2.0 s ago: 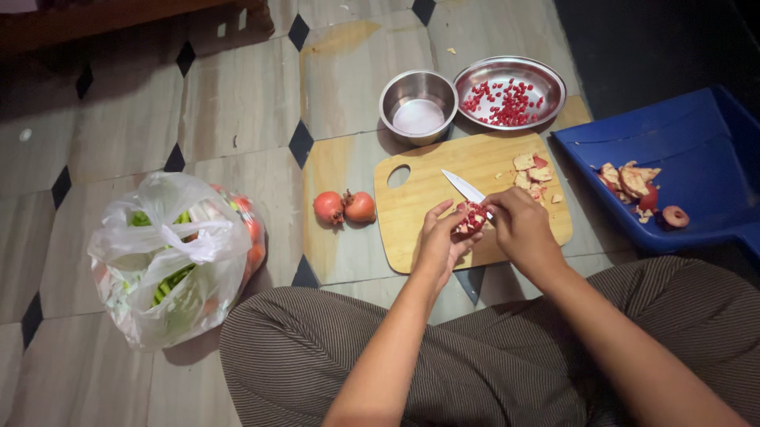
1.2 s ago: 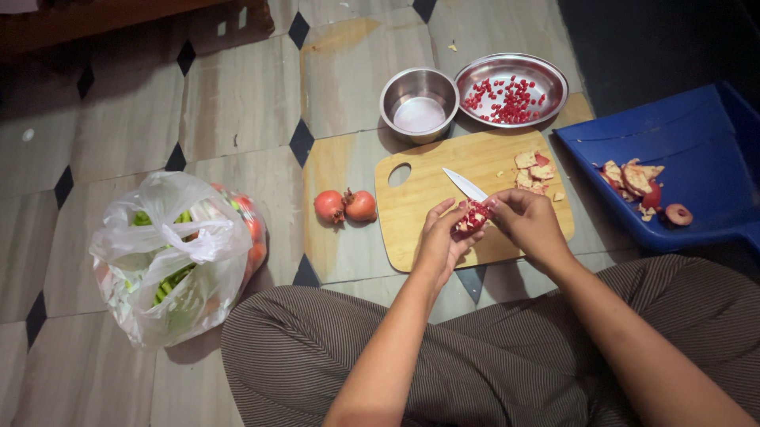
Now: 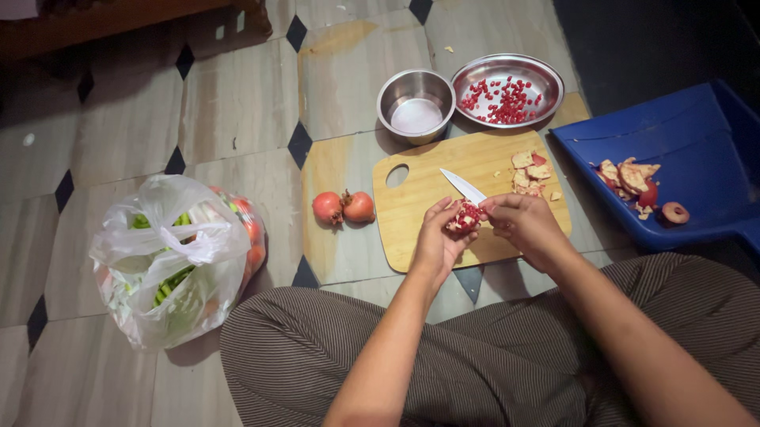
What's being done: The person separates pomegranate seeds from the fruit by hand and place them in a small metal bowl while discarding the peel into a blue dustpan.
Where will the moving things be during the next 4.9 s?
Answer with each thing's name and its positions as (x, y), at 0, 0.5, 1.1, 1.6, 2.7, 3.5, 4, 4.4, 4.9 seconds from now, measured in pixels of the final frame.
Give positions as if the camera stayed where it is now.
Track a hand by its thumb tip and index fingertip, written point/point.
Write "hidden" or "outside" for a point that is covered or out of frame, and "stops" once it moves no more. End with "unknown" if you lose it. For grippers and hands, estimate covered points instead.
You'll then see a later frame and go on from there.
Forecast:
opened pomegranate piece: (464, 218) (459, 217) (465, 219) (466, 217) (448, 215) (464, 217) (467, 219) stops
left hand: (453, 206)/(450, 198) (447, 203)/(464, 201) (455, 204)/(465, 202) (454, 206)/(466, 202) (437, 202)/(445, 201) (453, 210)/(446, 204) (462, 209)/(448, 209) (464, 211)/(448, 211) (463, 214)/(449, 216)
right hand: (492, 208)/(484, 207) (495, 208)/(486, 205) (486, 213)/(484, 210) (487, 205)/(476, 209) (482, 228)/(484, 227) (484, 216)/(479, 205) (483, 216)/(483, 208) stops

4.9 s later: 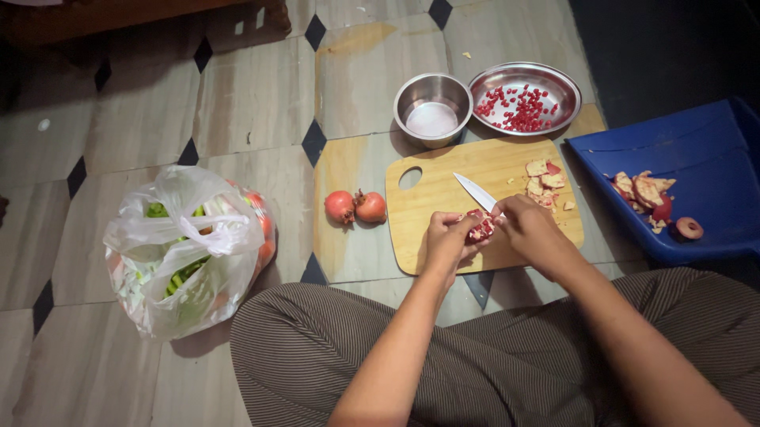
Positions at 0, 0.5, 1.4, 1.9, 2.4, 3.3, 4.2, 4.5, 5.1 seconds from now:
opened pomegranate piece: (479, 227) (480, 220) (477, 221) (477, 218) (481, 220) (474, 211) (476, 212) (475, 213) (481, 218)
left hand: (475, 216)/(461, 218) (471, 210)/(466, 211) (476, 210)/(459, 208) (471, 209)/(460, 208) (474, 209)/(462, 209) (465, 204)/(455, 203) (467, 204)/(456, 203) (467, 207)/(455, 205) (486, 215)/(469, 206)
right hand: (498, 220)/(498, 214) (526, 201)/(510, 211) (499, 214)/(497, 219) (498, 213)/(496, 216) (501, 207)/(500, 207) (508, 249)/(509, 246) (496, 255)/(496, 253) (495, 258)/(496, 256) (511, 215)/(505, 215)

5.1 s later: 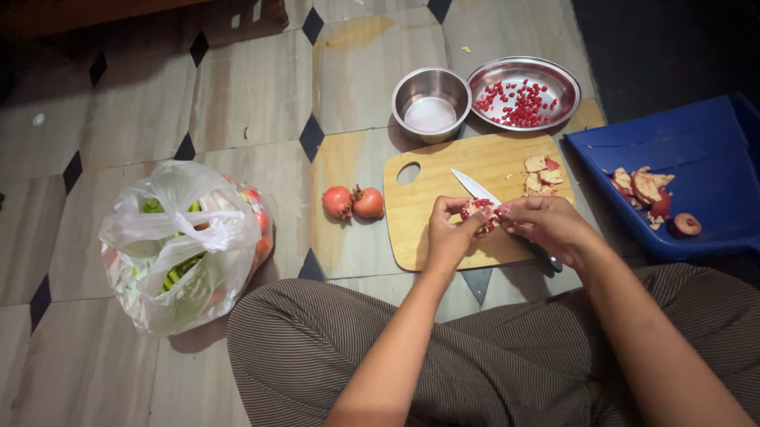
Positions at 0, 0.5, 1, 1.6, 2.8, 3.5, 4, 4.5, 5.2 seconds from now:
left hand: (484, 211)/(468, 203) (485, 212)/(465, 205) (466, 202)/(458, 199) (474, 209)/(459, 201) (474, 208)/(460, 201) (474, 207)/(458, 201) (466, 205)/(459, 202) (480, 209)/(464, 203) (461, 204)/(464, 196)

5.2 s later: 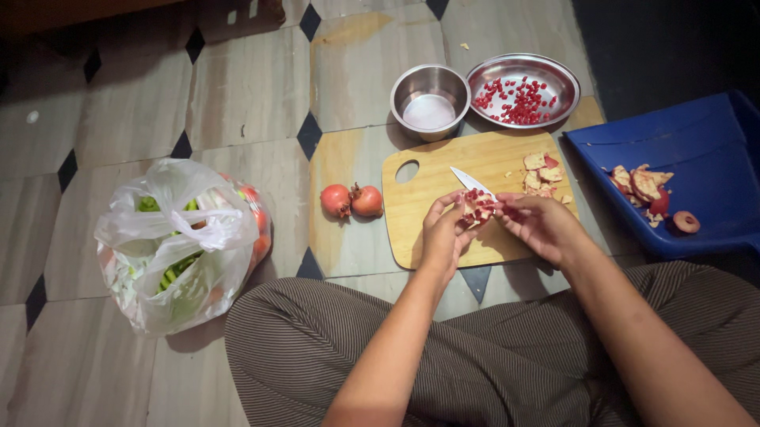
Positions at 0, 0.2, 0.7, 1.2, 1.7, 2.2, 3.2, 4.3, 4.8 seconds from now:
left hand: (459, 202)/(463, 194) (461, 206)/(467, 191) (467, 207)/(464, 193) (464, 199)/(471, 196) (471, 202)/(472, 200) (463, 200)/(473, 200) (484, 210)/(485, 189) (481, 210)/(473, 183) (483, 215)/(467, 184)
right hand: (514, 200)/(500, 198) (521, 195)/(508, 195) (511, 205)/(502, 199) (502, 212)/(497, 203) (503, 210)/(501, 209) (508, 206)/(500, 207) (510, 208)/(504, 207) (518, 201)/(508, 201) (510, 208)/(503, 205)

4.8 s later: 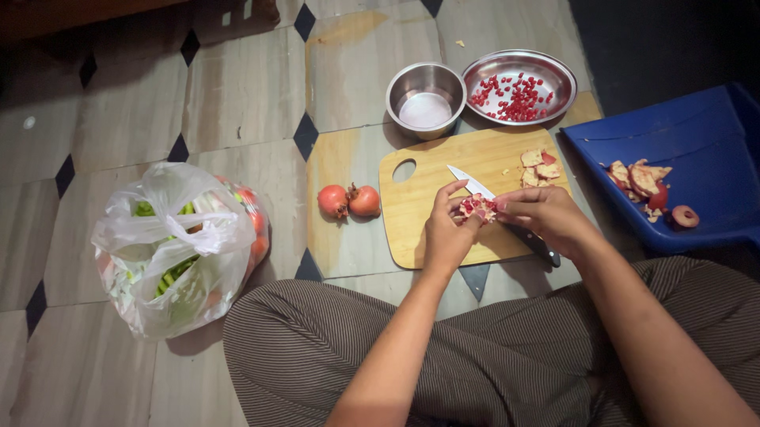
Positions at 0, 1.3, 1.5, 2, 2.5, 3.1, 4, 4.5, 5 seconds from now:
opened pomegranate piece: (479, 209) (476, 210) (475, 207) (466, 201) (477, 198) (501, 208) (494, 207) stops
handful of pomegranate seeds: hidden (510, 217) (510, 216) (546, 112) hidden hidden hidden hidden hidden
left hand: (480, 213)/(464, 182) (476, 208)/(455, 185) (466, 203)/(451, 186) (461, 197)/(448, 190) (473, 202)/(454, 184) (487, 212)/(478, 188) (493, 216)/(484, 195) (492, 211)/(484, 193) (486, 207)/(490, 184)
right hand: (507, 206)/(500, 203) (511, 199)/(502, 204) (509, 201)/(494, 202) (566, 98)/(555, 98) (568, 133)/(549, 133) (521, 221)/(520, 202) (518, 219)/(519, 206) (517, 209)/(522, 201) (548, 198)/(550, 188)

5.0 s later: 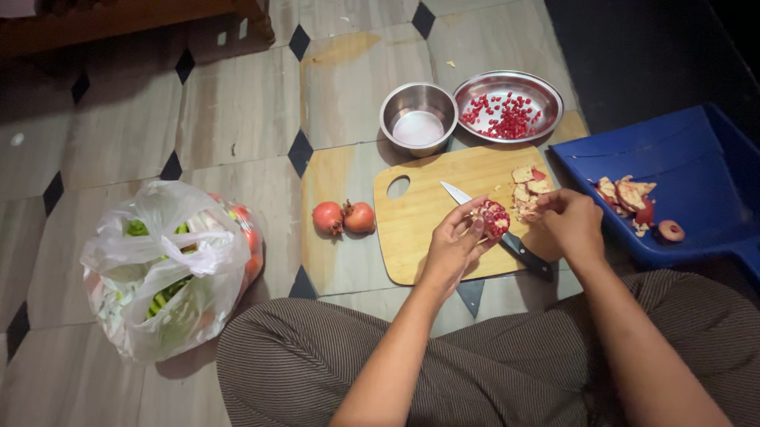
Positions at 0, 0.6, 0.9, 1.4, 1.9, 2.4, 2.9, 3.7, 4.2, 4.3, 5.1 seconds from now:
opened pomegranate piece: (490, 219) (497, 219) (506, 219) (510, 225) (497, 233) (477, 237) (469, 234) (493, 228) (487, 230) (488, 230) (493, 236)
left hand: (482, 221)/(486, 199) (483, 222)/(479, 205) (450, 206)/(480, 211) (463, 212)/(503, 206) (490, 226)/(475, 209) (461, 226)/(477, 225) (452, 219)/(461, 220) (481, 227)/(483, 214) (466, 213)/(489, 205) (465, 211)/(487, 206) (479, 214)/(487, 223)
right hand: (543, 211)/(544, 202) (526, 209)/(504, 206) (526, 204)/(514, 207) (526, 212)/(509, 207) (508, 215)/(491, 217) (510, 220)/(494, 233) (542, 129)/(534, 128) (528, 237)/(521, 221) (516, 238)/(513, 216) (514, 237)/(510, 217) (516, 232)/(517, 222)

